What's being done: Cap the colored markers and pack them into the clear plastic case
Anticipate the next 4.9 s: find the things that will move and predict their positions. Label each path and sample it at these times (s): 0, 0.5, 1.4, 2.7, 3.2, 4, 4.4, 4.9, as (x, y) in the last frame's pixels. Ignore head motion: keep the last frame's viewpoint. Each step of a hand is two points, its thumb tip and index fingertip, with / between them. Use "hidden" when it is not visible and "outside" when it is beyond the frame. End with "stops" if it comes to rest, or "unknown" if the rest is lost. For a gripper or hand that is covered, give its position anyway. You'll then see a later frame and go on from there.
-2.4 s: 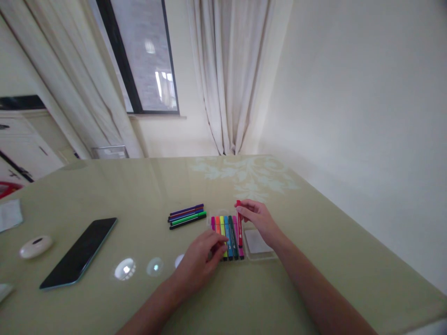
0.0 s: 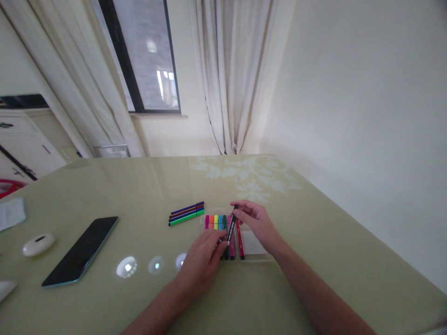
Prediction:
clear plastic marker case: (236, 235) (236, 235) (236, 235) (231, 236) (228, 238) stops
black marker: (232, 224) (245, 235) (237, 240) stops
green marker: (186, 218) (186, 218) (191, 216) (246, 233) (242, 239) (240, 238) stops
left hand: (226, 243)/(230, 237) (232, 264)/(250, 253) (183, 220)/(183, 218) (233, 262)/(241, 239) (230, 267)/(245, 245) (231, 269)/(246, 249) (199, 224)/(203, 217) (181, 216)/(180, 218)
right hand: (234, 211)/(231, 205) (241, 220)/(238, 216) (241, 213)/(240, 213) (241, 212)/(242, 211) (237, 223)/(235, 218) (239, 220)/(239, 224) (241, 216)/(240, 220) (240, 214)/(239, 219)

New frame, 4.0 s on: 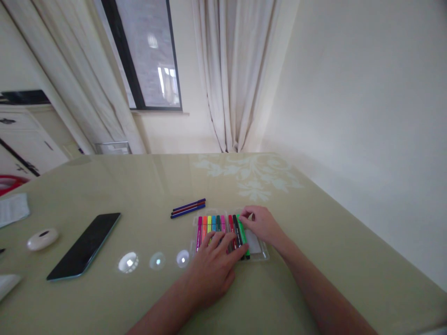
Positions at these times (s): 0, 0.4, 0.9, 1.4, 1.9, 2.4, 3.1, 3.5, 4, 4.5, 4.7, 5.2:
clear plastic marker case: (229, 235) (229, 235) (229, 235) (229, 235) (222, 238) (221, 239) (220, 239) (220, 239) (220, 239) (220, 239) (218, 239) (216, 240)
green marker: (243, 235) (234, 237) stops
blue marker: (189, 211) (189, 211) (192, 206) (232, 219) (246, 228) (239, 238) stops
brown marker: (189, 208) (189, 208) (189, 208) (189, 208) (189, 208) (189, 208) (192, 208) (192, 206) (230, 225) (245, 229) (247, 234) (242, 238)
left hand: (233, 266)/(248, 246) (201, 221)/(204, 215) (183, 213)/(182, 215) (223, 233)/(226, 231) (234, 264)/(240, 239) (237, 266)/(243, 244) (180, 213)/(180, 212) (181, 212)/(180, 214) (223, 234)/(227, 238) (234, 256)/(236, 237) (237, 266)/(235, 235) (233, 265)/(248, 250)
right hand: (240, 218)/(241, 222) (242, 214)/(242, 218) (241, 212)/(241, 217) (234, 211)/(230, 214) (242, 211)/(239, 207) (237, 224)/(235, 218) (239, 214)/(237, 213) (239, 213)/(237, 213) (234, 209)/(233, 215) (238, 207)/(242, 208) (237, 211)/(241, 211) (233, 220)/(236, 221)

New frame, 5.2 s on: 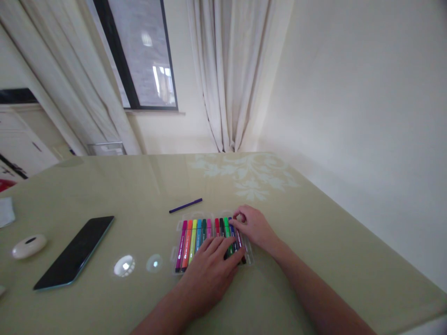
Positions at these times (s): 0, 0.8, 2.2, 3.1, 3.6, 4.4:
clear plastic marker case: (214, 241) (214, 241) (214, 241) (215, 238) (215, 223) (212, 221)
purple marker: (186, 206) (187, 206) (246, 240) (244, 239) (239, 231) hidden
left hand: (231, 266)/(246, 250) (171, 212)/(175, 210) (238, 268)/(250, 251) (232, 263)/(248, 251) (189, 215)/(190, 209) (213, 227)/(209, 209)
right hand: (230, 220)/(234, 221) (233, 214)/(234, 215) (239, 216)/(241, 217) (240, 221)/(238, 216) (242, 211)/(241, 206) (232, 214)/(230, 201)

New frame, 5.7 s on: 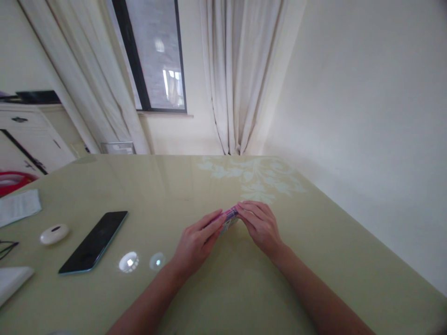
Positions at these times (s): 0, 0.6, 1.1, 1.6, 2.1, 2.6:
left hand: (218, 229)/(228, 216) (218, 225)/(219, 209) (223, 229)/(225, 217) stops
right hand: (239, 215)/(232, 207) (240, 214)/(231, 206) (232, 230)/(219, 219) (230, 228)/(218, 217) (229, 229)/(216, 218) (235, 227)/(224, 217)

